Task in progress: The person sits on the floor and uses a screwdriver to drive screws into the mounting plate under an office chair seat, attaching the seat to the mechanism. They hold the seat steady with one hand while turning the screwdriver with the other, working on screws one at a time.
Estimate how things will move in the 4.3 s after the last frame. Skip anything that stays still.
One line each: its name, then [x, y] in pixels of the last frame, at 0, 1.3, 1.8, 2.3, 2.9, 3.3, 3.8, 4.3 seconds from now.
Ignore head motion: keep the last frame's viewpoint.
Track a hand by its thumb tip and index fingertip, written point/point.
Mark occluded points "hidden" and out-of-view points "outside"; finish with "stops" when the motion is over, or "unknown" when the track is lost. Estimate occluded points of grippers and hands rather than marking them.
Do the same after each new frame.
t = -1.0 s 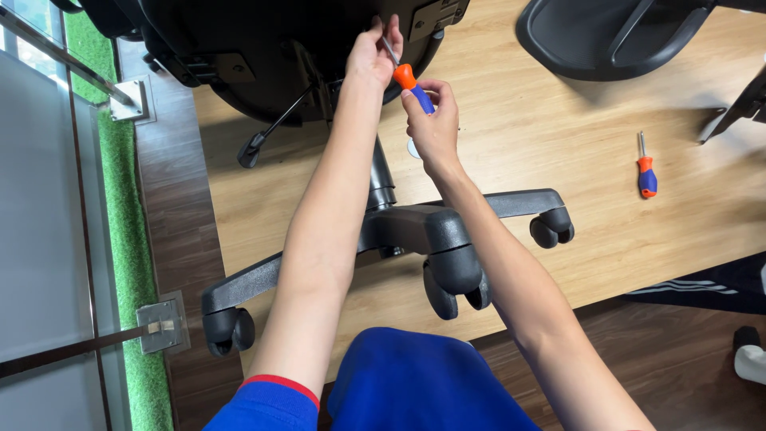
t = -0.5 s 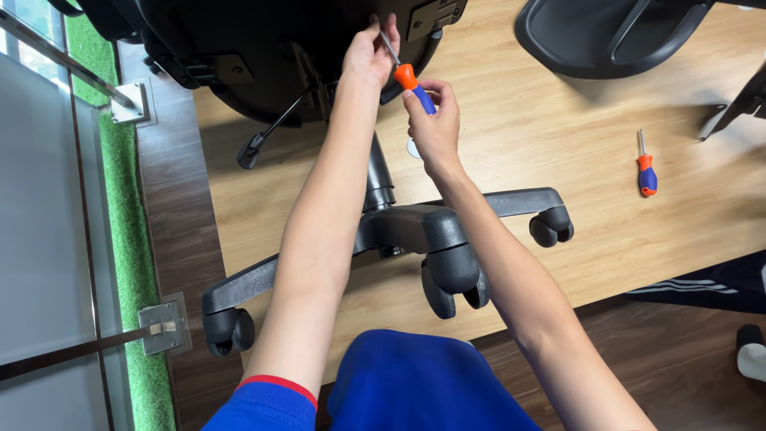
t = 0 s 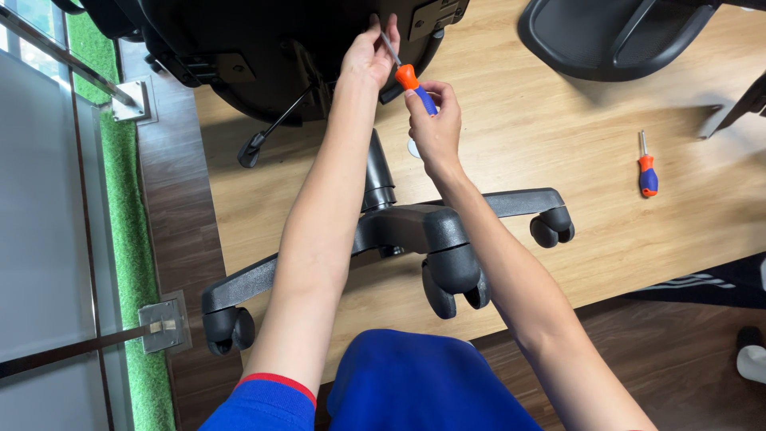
right hand: [409, 92]/[420, 86] [413, 77]/[415, 78] [410, 84]/[422, 86] [428, 81]/[416, 90] [422, 86]/[414, 88] [403, 97]/[420, 76] [413, 82]/[411, 87] [411, 98]/[415, 76]

